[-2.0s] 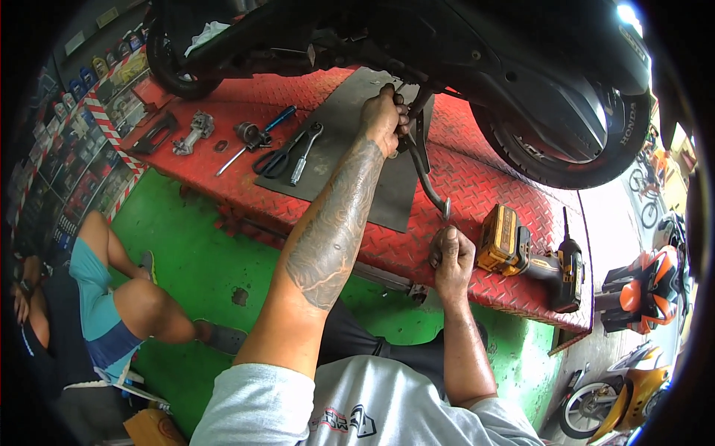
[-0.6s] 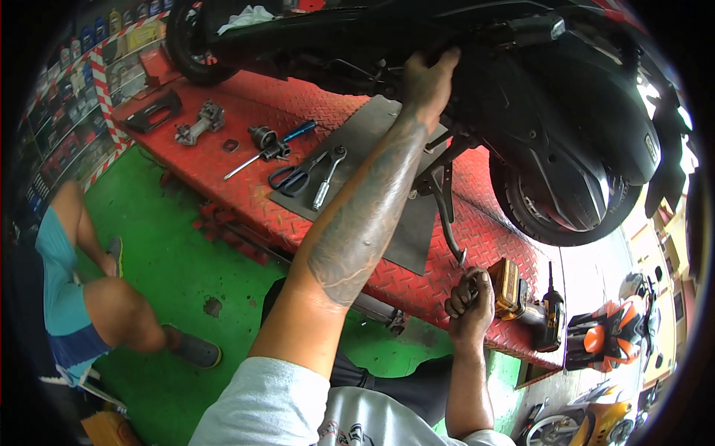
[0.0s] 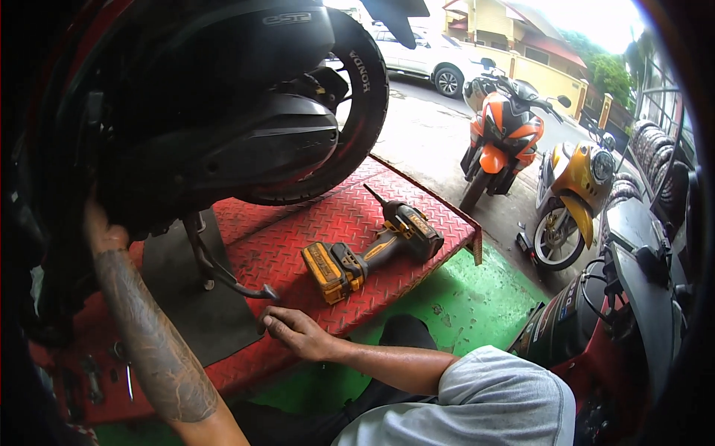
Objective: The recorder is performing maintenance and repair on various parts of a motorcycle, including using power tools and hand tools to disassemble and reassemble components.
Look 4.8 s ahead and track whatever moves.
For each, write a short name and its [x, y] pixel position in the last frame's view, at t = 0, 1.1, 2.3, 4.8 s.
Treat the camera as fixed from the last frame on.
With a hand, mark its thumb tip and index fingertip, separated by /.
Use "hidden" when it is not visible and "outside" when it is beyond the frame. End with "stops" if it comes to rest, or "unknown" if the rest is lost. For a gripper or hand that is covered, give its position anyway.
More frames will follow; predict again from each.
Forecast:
left hand: [93, 175]/[102, 165] [87, 174]/[78, 174] [76, 188]/[78, 183] [107, 360]/[111, 365]
right hand: [265, 319]/[262, 331] [262, 340]/[261, 344] [257, 345]/[258, 350] [400, 246]/[393, 235]

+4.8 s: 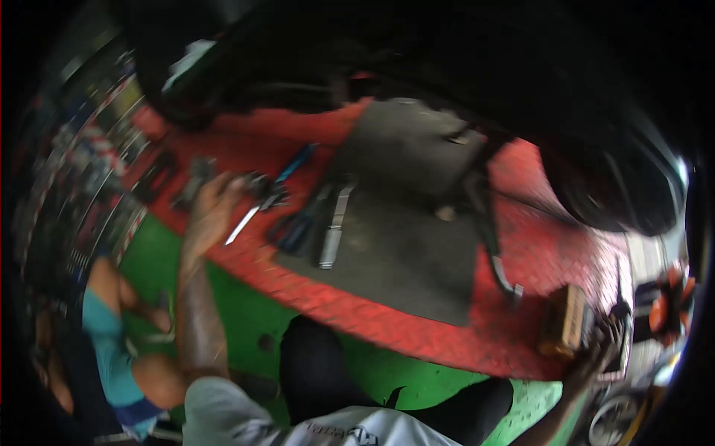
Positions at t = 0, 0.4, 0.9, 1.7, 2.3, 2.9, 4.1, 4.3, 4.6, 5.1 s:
blue-handled screwdriver: [271, 190] [271, 190] [271, 190] [271, 190] [271, 190] [271, 190] [263, 168] [278, 147] [366, 178] [391, 161]
black transmission cover: [581, 156] [581, 156] [581, 156] [581, 156] [596, 132] [595, 130] [603, 135] stops
left hand: [231, 183]/[231, 189] [241, 173]/[238, 175] [247, 179]/[245, 181] [447, 155]/[488, 71] [513, 133]/[621, 121] [509, 146]/[581, 107] [241, 187]/[239, 188] [274, 153]/[275, 153] [366, 187]/[375, 173] [374, 174]/[378, 157]
right hand: [595, 342]/[598, 325] [600, 346]/[602, 333] [603, 343]/[611, 327] [657, 270]/[649, 252] [674, 199]/[647, 191] [677, 205]/[656, 185] [675, 193]/[677, 174] [688, 193]/[680, 176] stops

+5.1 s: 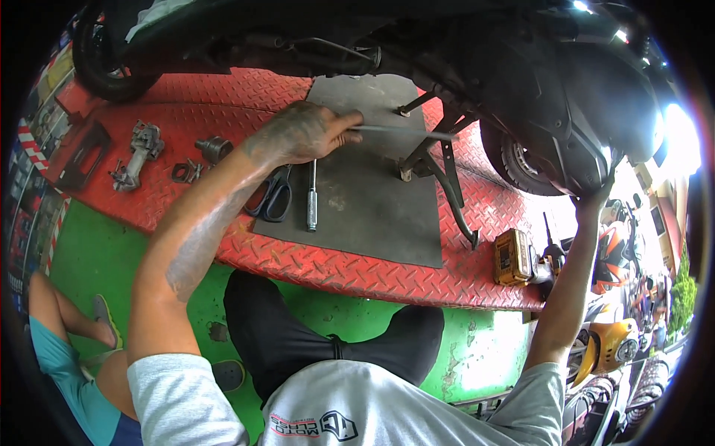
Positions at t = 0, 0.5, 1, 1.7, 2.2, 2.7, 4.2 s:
blue-handled screwdriver: [369, 128] [367, 96] [378, 92] [378, 92] [289, 132] [292, 119] [284, 137]
left hand: [355, 139]/[355, 124] [367, 106]/[365, 91] [385, 98]/[367, 93] [387, 100]/[372, 92] [292, 135]/[286, 127] [290, 129]/[285, 119] [414, 107]/[407, 124]
right hand: [615, 167]/[604, 159] [616, 169]/[598, 161] [616, 170]/[602, 158] [611, 167]/[604, 153] [608, 167]/[604, 153] [571, 194]/[567, 194] [603, 188]/[602, 179]

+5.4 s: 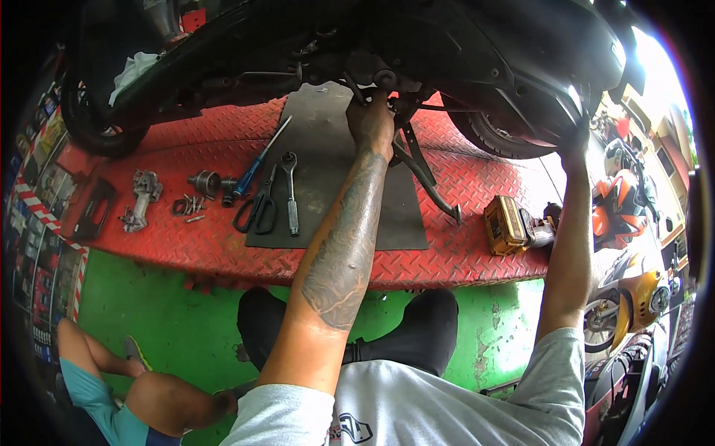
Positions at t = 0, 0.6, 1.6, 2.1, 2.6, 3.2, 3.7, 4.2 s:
short metal rod tool: [355, 89] [360, 97] [357, 96] [360, 98] [390, 89] [397, 88] [391, 88] [383, 89]
left hand: [383, 86]/[384, 93] [405, 93]/[389, 85] [399, 86]/[381, 90] [369, 104]/[366, 113] [389, 97]/[380, 101] [393, 91]/[374, 102] [391, 81]/[382, 113] [375, 89]/[372, 108]

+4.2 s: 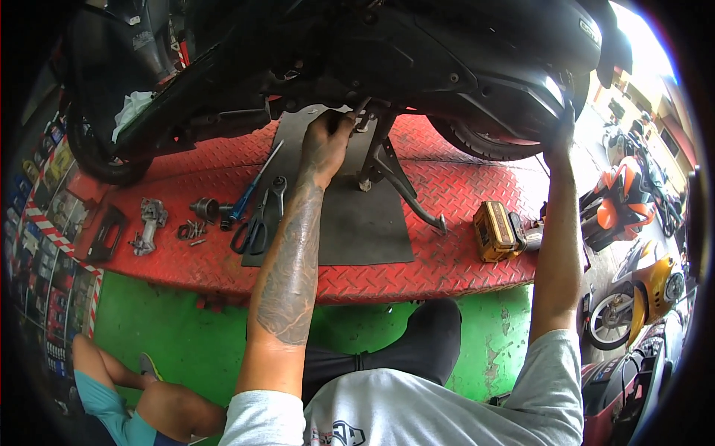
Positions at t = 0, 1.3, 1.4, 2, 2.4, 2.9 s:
short metal rod tool: [359, 108] [344, 111] [343, 112] [336, 116] [337, 116] [347, 112]
left hand: [350, 109]/[351, 128] [351, 100]/[344, 143] [350, 102]/[341, 138] [342, 105]/[338, 132] [342, 107]/[339, 128] [352, 105]/[343, 137]
right hand: [570, 100]/[554, 92] [571, 104]/[551, 103] stops

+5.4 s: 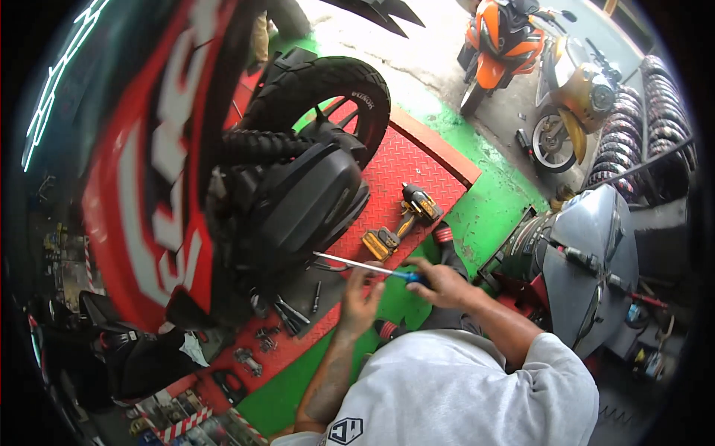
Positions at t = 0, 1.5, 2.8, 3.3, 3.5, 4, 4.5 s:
blue-handled screwdriver: [378, 270] [334, 250] [348, 256] [345, 265] [349, 273] [390, 263] [358, 270]
black transmission cover: [313, 217] [306, 273] [313, 268] [311, 267] [309, 270] [313, 266] [319, 272]
left hand: [371, 284]/[370, 271] [253, 300]/[263, 290] [258, 293]/[266, 284] [259, 291]/[271, 283] [258, 292]/[270, 288] [262, 284]/[271, 283] [278, 285]/[271, 291]
right hand: [410, 290]/[406, 262] [397, 161]/[391, 158] [405, 167]/[398, 164] [408, 173]/[402, 169] [414, 185]/[409, 182] [432, 185]/[427, 181] [411, 176]/[405, 173]

